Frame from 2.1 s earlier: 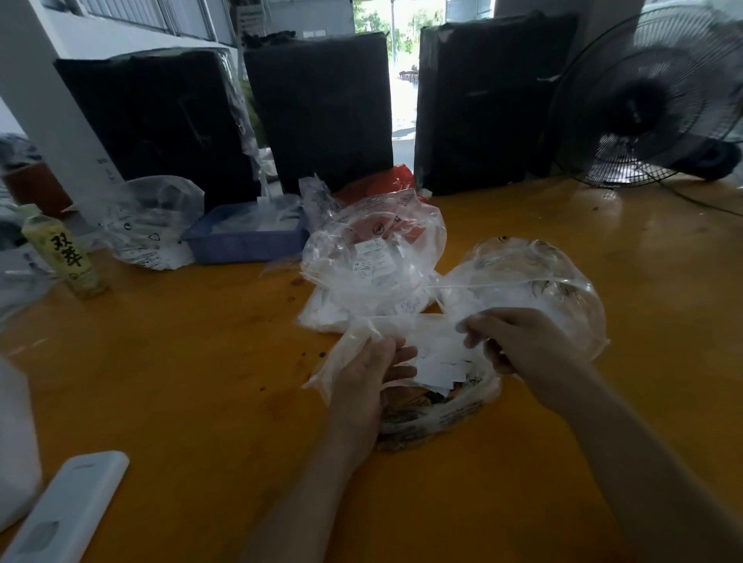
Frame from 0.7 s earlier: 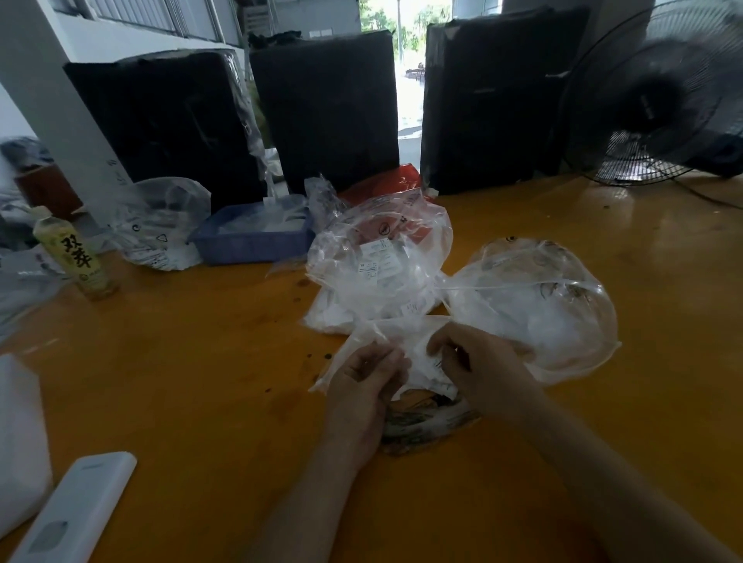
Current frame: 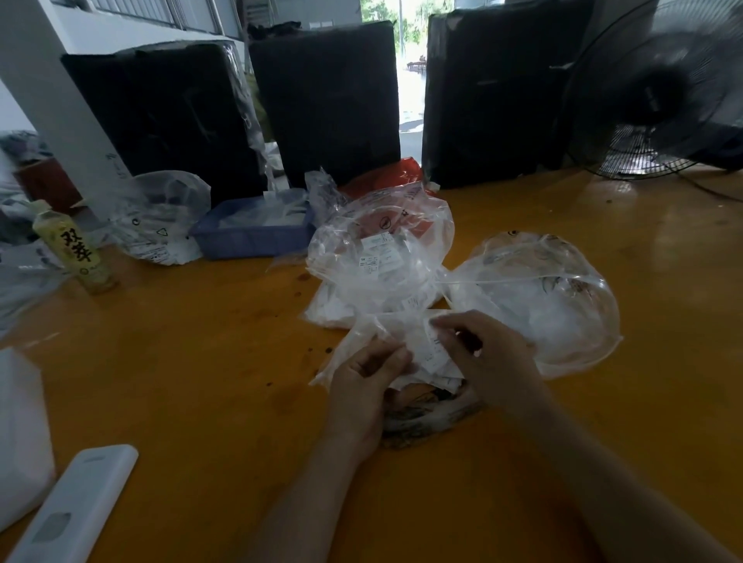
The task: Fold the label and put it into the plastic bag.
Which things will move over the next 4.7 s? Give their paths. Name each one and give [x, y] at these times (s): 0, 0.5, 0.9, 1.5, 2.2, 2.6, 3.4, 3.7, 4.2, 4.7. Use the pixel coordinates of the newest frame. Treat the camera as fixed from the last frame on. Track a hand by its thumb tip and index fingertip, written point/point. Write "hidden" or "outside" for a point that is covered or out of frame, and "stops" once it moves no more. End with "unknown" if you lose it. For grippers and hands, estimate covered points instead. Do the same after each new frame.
white printed label: [435, 333] [447, 328] [434, 328] [433, 344] [418, 365] [407, 372] hidden hidden hidden hidden
small clear plastic pouch: [402, 352] [407, 354] [409, 355] [413, 359] [412, 365] [404, 369] hidden hidden hidden hidden
small clear plastic pouch: hidden hidden hidden hidden hidden hidden hidden hidden [526, 320] [431, 340]
left hand: [409, 352]/[407, 343] [403, 348]/[405, 340] [411, 355]/[413, 344] [414, 355]/[415, 342] [409, 350]/[408, 340] [407, 345]/[409, 335] [375, 334]/[406, 343] [377, 335]/[406, 346] [375, 334]/[406, 347] [400, 331]/[413, 332]
right hand: [440, 331]/[432, 316] [454, 319]/[446, 319] [450, 325]/[446, 315] [450, 333]/[440, 325] [432, 345]/[430, 339] [417, 360]/[415, 354] [470, 305]/[475, 330] [521, 330]/[524, 322] [540, 295]/[540, 320] [453, 327]/[449, 337]

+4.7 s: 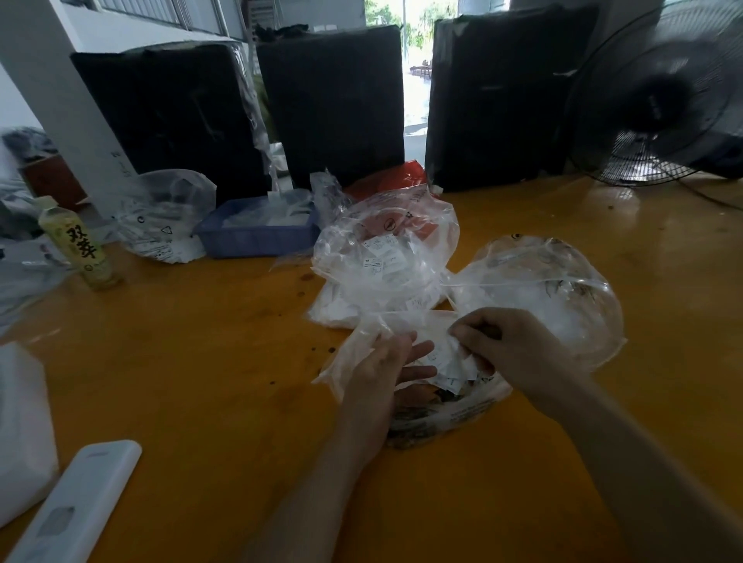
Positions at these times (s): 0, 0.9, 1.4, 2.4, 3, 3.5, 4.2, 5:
white printed label: hidden hidden hidden hidden [438, 338] [449, 334] [438, 332] [432, 357]
small clear plastic pouch: [435, 340] [401, 354] [410, 358] [397, 359] [403, 358] [410, 360] [412, 359] [416, 367]
left hand: [405, 331]/[417, 332] [408, 354]/[402, 340] [417, 351]/[416, 353] [396, 340]/[396, 351] [407, 349]/[402, 343] [416, 355]/[417, 344] [415, 354]/[419, 341] [417, 352]/[425, 341]
right hand: [457, 327]/[453, 337] [536, 314]/[546, 302] [427, 343]/[428, 348] [432, 361]/[426, 349] [457, 333]/[465, 318] [467, 317]/[471, 319] [458, 327]/[463, 324] [445, 345]/[445, 341]

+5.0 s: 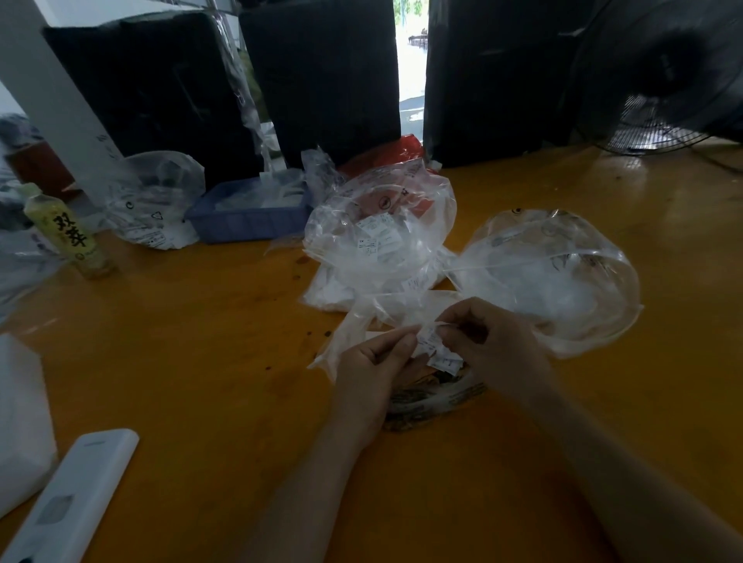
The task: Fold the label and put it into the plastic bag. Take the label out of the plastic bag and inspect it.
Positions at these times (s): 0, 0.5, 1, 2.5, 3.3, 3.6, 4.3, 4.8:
white printed label: [428, 339] [435, 316] [433, 314] [423, 346] [399, 298] hidden hidden hidden
small clear plastic pouch: [412, 349] [412, 345] [414, 345] [417, 352] [397, 299] hidden hidden hidden
left hand: [413, 335]/[421, 323] [412, 334]/[418, 324] [432, 339]/[426, 326] [415, 337]/[414, 319] [384, 311]/[405, 310] [379, 312]/[410, 315] [380, 316]/[411, 323] [400, 313]/[421, 319]
right hand: [442, 327]/[442, 322] [460, 304]/[462, 297] [458, 307]/[458, 300] [437, 330]/[434, 325] [421, 274]/[423, 271] [395, 227]/[400, 232] [524, 304]/[523, 305] [448, 304]/[435, 313]

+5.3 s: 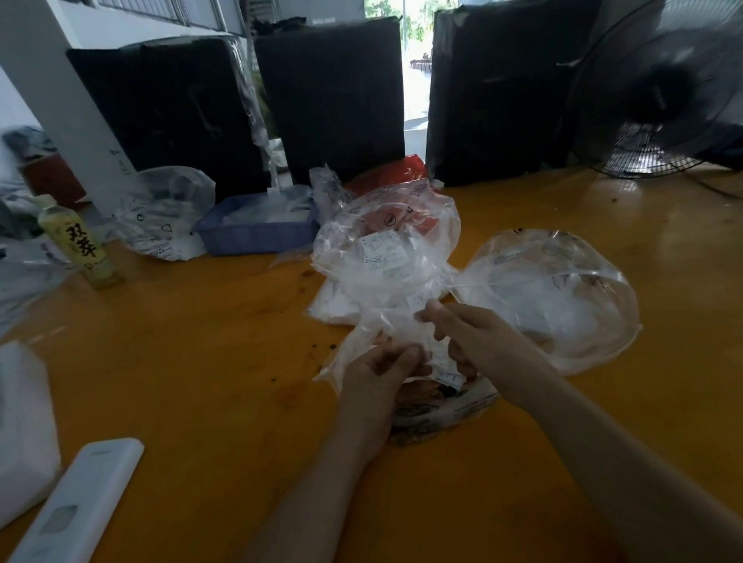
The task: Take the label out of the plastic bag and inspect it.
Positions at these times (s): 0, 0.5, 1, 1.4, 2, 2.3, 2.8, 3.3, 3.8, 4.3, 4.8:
white printed label: hidden hidden hidden hidden hidden [441, 345] [444, 322] [428, 339] [429, 341] [426, 345] [426, 354]
small clear plastic pouch: [412, 334] [414, 344] [408, 351] [399, 350] [400, 348] [401, 347] [407, 347] [413, 353] [415, 357] stops
left hand: [418, 345]/[424, 350] [415, 335]/[424, 335] [414, 338]/[417, 336] [391, 337]/[399, 335] [389, 338]/[397, 333] [393, 341]/[401, 333] [405, 346]/[411, 336] stops
right hand: [430, 299]/[415, 317] [432, 325]/[435, 337] [429, 329]/[435, 347] [418, 363]/[417, 335] [433, 346]/[433, 348] [448, 327]/[450, 334] [455, 322]/[465, 316] [445, 332]/[452, 327] [447, 333]/[452, 329] [445, 336]/[450, 333] [442, 341]/[446, 335]

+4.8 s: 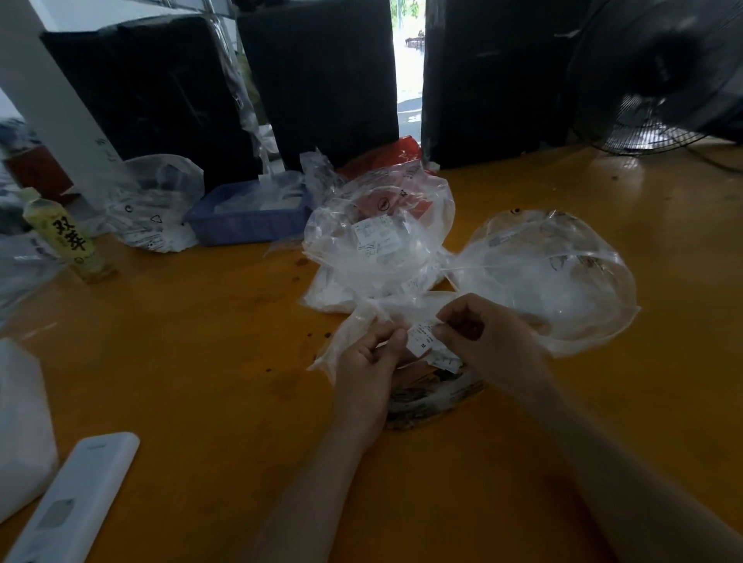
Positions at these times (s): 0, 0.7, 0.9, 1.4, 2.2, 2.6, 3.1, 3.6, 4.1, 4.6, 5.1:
white printed label: [420, 340] [408, 352] [397, 279] hidden hidden hidden hidden hidden hidden hidden hidden
white printed label: hidden hidden hidden hidden hidden hidden hidden hidden hidden [450, 317] [455, 295]
small clear plastic pouch: [410, 347] [407, 349] [397, 280] hidden hidden hidden hidden hidden hidden hidden hidden
small clear plastic pouch: hidden hidden hidden hidden hidden [509, 291] [423, 335] [409, 339] [398, 333] stops
left hand: [401, 329]/[408, 323] [402, 321]/[415, 318] [373, 313]/[401, 316] [372, 316]/[406, 324] [361, 320]/[400, 327] [368, 317]/[402, 325] [423, 341]/[429, 330] [411, 326]/[418, 329] [395, 331]/[394, 323] [394, 330]/[399, 320] [394, 328]/[405, 325]
right hand: [436, 326]/[441, 320] [422, 337]/[422, 331] [423, 272]/[427, 267] [436, 274]/[428, 290] [521, 298]/[520, 307] [523, 269]/[520, 290] [438, 303]/[428, 321] [428, 324]/[436, 337] [418, 337]/[422, 318] [459, 291]/[452, 312] [468, 288]/[462, 294]

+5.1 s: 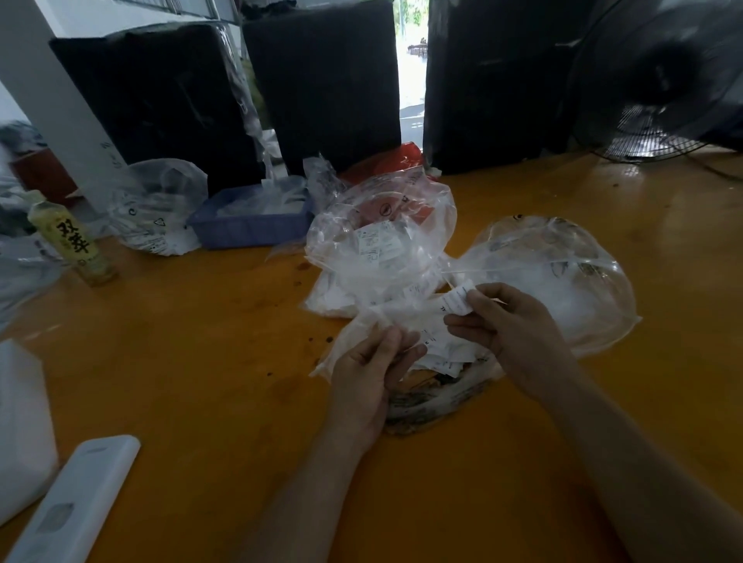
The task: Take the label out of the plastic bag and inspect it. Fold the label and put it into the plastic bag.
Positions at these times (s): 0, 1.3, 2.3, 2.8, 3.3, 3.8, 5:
white printed label: [457, 301] [450, 310] [434, 325] [411, 351] [399, 275] hidden hidden
small clear plastic pouch: [403, 341] [405, 342] [412, 352] [410, 354] [398, 277] hidden hidden
left hand: [396, 333]/[407, 330] [403, 340]/[403, 327] [404, 336]/[409, 325] [402, 334]/[408, 325] [371, 317]/[400, 320] [368, 321]/[404, 327] [418, 331]/[419, 322]
right hand: [471, 294]/[465, 300] [450, 311]/[454, 309] [440, 323]/[442, 308] [429, 329]/[422, 328] [429, 258]/[416, 255] [451, 286]/[459, 311] [442, 312]/[438, 325]

